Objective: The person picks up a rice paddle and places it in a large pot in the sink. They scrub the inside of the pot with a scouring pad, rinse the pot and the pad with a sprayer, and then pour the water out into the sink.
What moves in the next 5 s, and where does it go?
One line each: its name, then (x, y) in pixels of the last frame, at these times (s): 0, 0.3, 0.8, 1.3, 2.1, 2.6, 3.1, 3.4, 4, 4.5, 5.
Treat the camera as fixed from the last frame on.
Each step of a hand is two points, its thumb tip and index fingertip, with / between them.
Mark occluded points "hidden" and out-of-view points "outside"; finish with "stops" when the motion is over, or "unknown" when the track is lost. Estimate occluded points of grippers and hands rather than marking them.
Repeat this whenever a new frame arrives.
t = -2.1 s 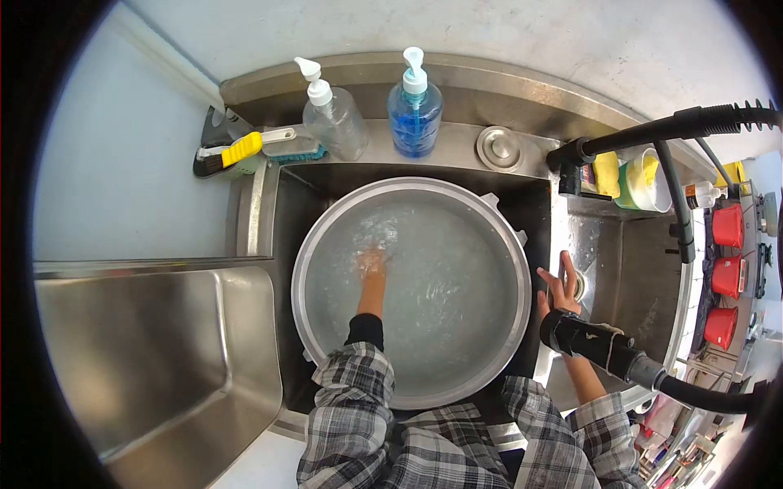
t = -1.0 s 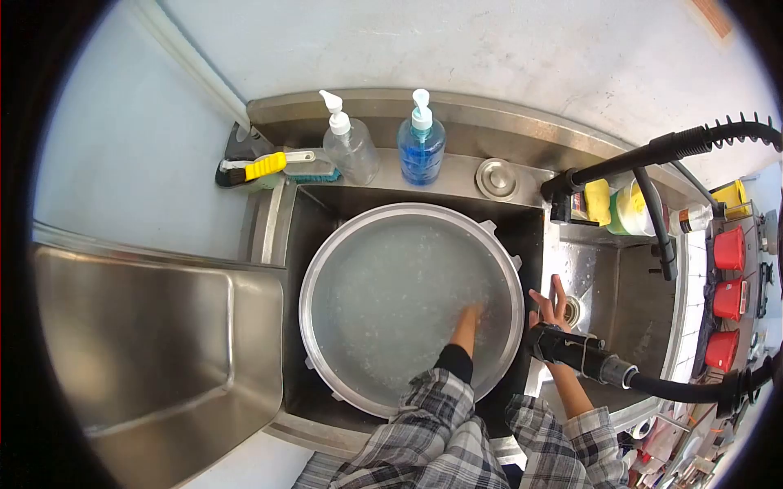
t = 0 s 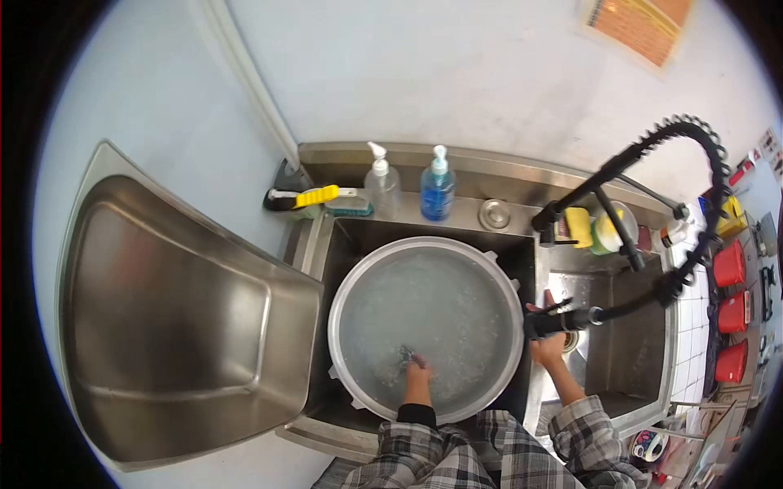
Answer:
steel wool scouring pad: (407, 357) (491, 358) (637, 426) (664, 393) (642, 374) (651, 380) (662, 387) (645, 410) (616, 438) (630, 443) (659, 448)
left hand: (407, 353)/(412, 347) (449, 324)/(441, 326) (494, 345)/(485, 327) (501, 321)/(502, 308) (488, 315)/(486, 307) (502, 318)/(500, 311) (498, 308)/(506, 303) (493, 316)/(491, 304) (506, 308)/(522, 311) (498, 335)/(491, 321) (513, 338)/(518, 333)
right hand: (529, 321)/(538, 298) (537, 323)/(543, 304) (563, 255)/(566, 243) (516, 339)/(524, 313) (498, 333)/(515, 314) (510, 327)/(516, 314) (521, 331)/(533, 307) (513, 317)/(517, 297) (532, 298)/(526, 296) (524, 331)/(530, 304) (525, 319)/(531, 300)

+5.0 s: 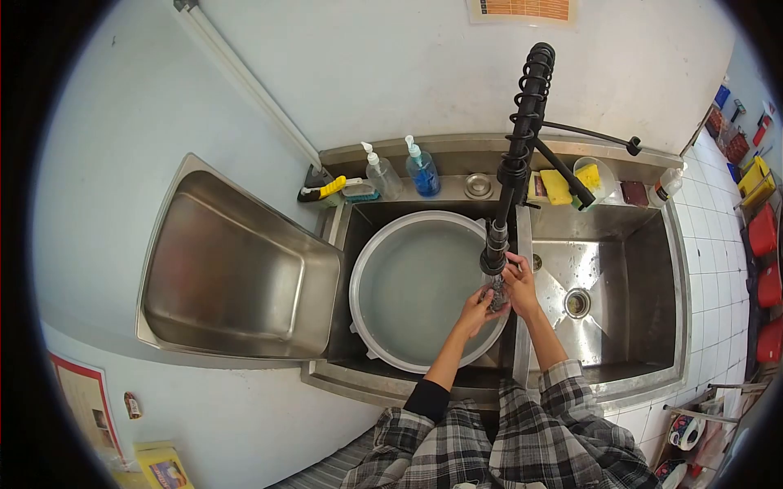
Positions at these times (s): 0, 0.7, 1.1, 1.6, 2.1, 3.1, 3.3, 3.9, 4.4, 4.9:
steel wool scouring pad: (494, 295) (514, 270) (520, 269) (530, 266) (528, 274) (418, 190) (418, 190) (433, 257) (437, 276) (454, 282)
left hand: (490, 283)/(499, 281) (475, 265)/(483, 259) (474, 266)/(477, 260) (479, 263)/(481, 257) (482, 268)/(483, 264) (477, 320)/(476, 316) (445, 268)/(448, 266) (443, 288)/(440, 273) (448, 301)/(448, 291) (454, 299)/(454, 286)
right hand: (502, 267)/(508, 251) (489, 279)/(510, 252) (491, 274)/(511, 262) (505, 278)/(515, 264) (495, 286)/(501, 257) (482, 228)/(479, 223) (477, 228)/(476, 224) (480, 298)/(476, 294) (482, 298)/(481, 293) (470, 291)/(476, 291)

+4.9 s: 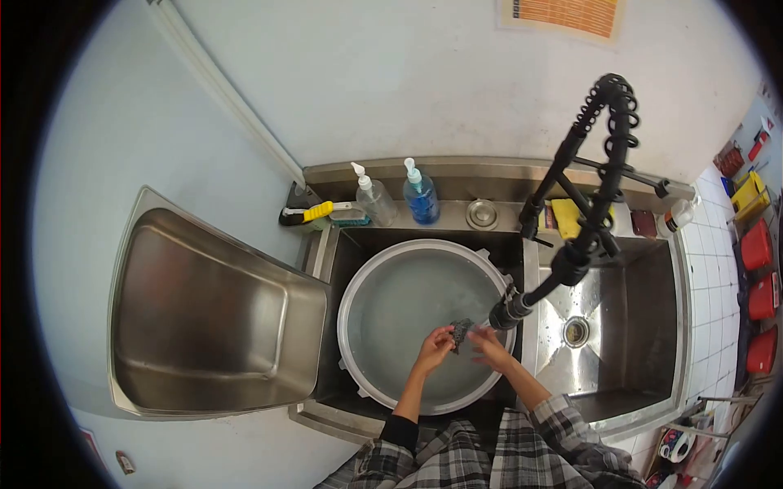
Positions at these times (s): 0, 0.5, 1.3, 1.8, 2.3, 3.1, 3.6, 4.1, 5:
steel wool scouring pad: (459, 334) (496, 336) (608, 221) stops
left hand: (452, 337)/(452, 323) (456, 331)/(456, 321) (474, 298)/(483, 293) (456, 401)/(456, 385) (454, 397)/(463, 385) (454, 395)/(457, 390) (436, 408)/(446, 396) (427, 413)/(443, 397) (410, 401)/(429, 392)
right hand: (470, 329)/(475, 327) (498, 297)/(487, 300) (614, 240)/(627, 231) (475, 402)/(460, 384) (546, 255)/(566, 243) (470, 392)/(455, 383) (456, 395)/(448, 390) (461, 398)/(451, 394) (461, 386)/(442, 381)

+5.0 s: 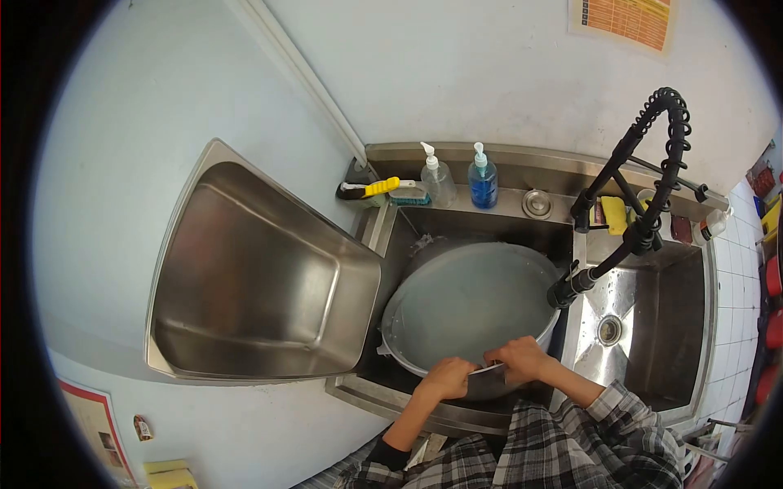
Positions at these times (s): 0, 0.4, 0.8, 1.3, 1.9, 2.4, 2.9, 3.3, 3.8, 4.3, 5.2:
large aluminum pot: (472, 315) (467, 309) (464, 304) (456, 301) (456, 302) (479, 305) (491, 307) (479, 302) (477, 302) (483, 316) (486, 316)
small metal sink strainer basket: (580, 287) (580, 287) (580, 287) (580, 287) (580, 287) (580, 287) (580, 287) (583, 303) (588, 327) (592, 359) hidden
left hand: (459, 377)/(477, 370) (462, 370)/(476, 361) (463, 359)/(475, 347) (460, 360)/(462, 352) (462, 363)/(464, 354) (464, 363)/(466, 357) (463, 357)/(464, 349) (461, 360)/(465, 348) (461, 356)/(464, 345) (467, 342)/(470, 328) (467, 343)/(472, 329)
right hand: (509, 365)/(492, 359) (511, 350)/(499, 343) (512, 343)/(499, 332) (512, 342)/(498, 331) (512, 344)/(499, 331) (537, 352)/(528, 323) (615, 326)/(621, 312) (569, 303)/(571, 286) (575, 320)/(580, 311) (596, 375)/(604, 359) unknown

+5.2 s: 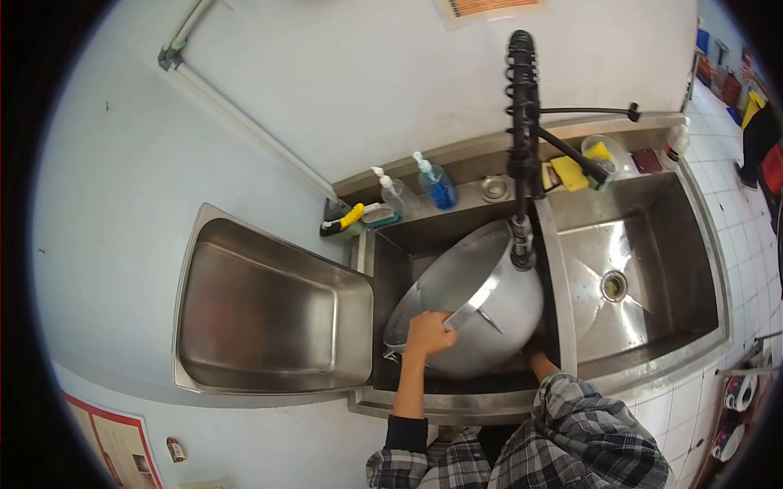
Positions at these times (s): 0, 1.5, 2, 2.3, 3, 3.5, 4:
large aluminum pot: (465, 300) (461, 287) (490, 306) (489, 309) (455, 304) stops
black spring-neck sprayer faucet: (524, 147) (524, 147) (524, 147) (524, 147) (524, 147) (524, 147) (562, 136)
left hand: (452, 327)/(455, 314) (447, 324)/(452, 313) (442, 324)/(436, 324) (443, 321)/(437, 323) (454, 338)/(457, 326) (462, 347)/(471, 332) (460, 344)/(468, 328)

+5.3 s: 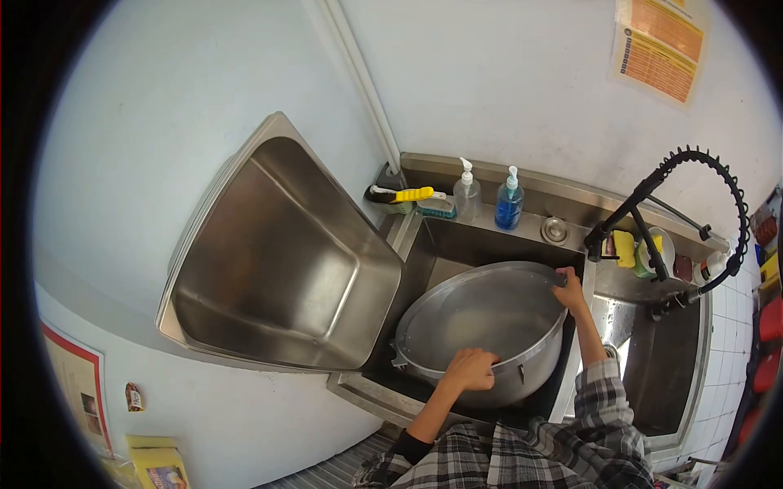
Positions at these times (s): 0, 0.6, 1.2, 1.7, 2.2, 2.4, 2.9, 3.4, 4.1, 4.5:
large aluminum pot: (482, 331) (483, 327) (483, 324) (485, 322) (485, 325) (484, 326) (497, 328) (540, 383) (541, 420) (541, 425)
left hand: (485, 372)/(493, 361) (485, 374)/(491, 362) (409, 359)/(394, 367) (414, 365)/(410, 365) (416, 365)/(408, 362) (414, 366)/(405, 363) (393, 379)/(386, 366) (413, 418)/(404, 395) (420, 453)/(415, 440) (421, 464)/(425, 451)
right hand: (555, 284)/(559, 265) (560, 283)/(554, 265) (554, 279)/(552, 261) (559, 273)/(556, 253) (560, 279)/(560, 267) (563, 282)/(561, 274) (603, 281)/(598, 279) (658, 350)/(652, 353) (659, 386)/(660, 383) (663, 380)/(667, 371)

